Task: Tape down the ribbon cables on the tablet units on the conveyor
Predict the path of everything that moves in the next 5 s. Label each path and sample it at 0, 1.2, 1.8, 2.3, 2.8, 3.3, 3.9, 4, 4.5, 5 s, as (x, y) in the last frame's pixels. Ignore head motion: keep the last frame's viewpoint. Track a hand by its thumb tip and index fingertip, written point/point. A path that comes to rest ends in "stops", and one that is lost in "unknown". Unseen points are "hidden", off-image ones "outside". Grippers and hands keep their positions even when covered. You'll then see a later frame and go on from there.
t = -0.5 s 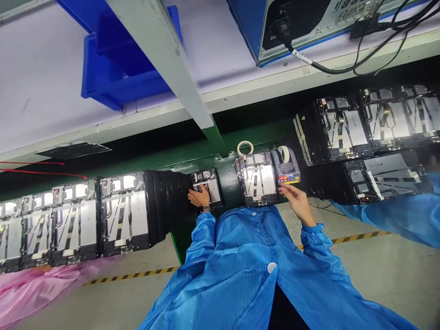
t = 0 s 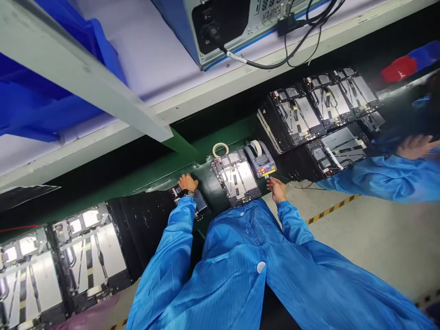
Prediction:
small dark circuit board: hidden (218, 169) (239, 155) (236, 155) (237, 154) (236, 153) (235, 153) (235, 152) (235, 154) (239, 153)
thin white pry stick: (269, 180) (271, 173) (244, 137) (238, 135) (247, 132) (236, 143) (234, 142) (234, 142) (231, 141) (246, 141)
left hand: (197, 180)/(192, 176) (225, 173)/(213, 164) (243, 158)/(237, 150) stops
right hand: (270, 177)/(272, 179) (267, 178)/(276, 171) (244, 154)/(244, 137) (244, 156)/(238, 134) (250, 150)/(246, 134) (244, 156)/(235, 144) (244, 155)/(234, 143) (242, 155)/(234, 143) (240, 159)/(232, 141) (243, 157)/(246, 139)

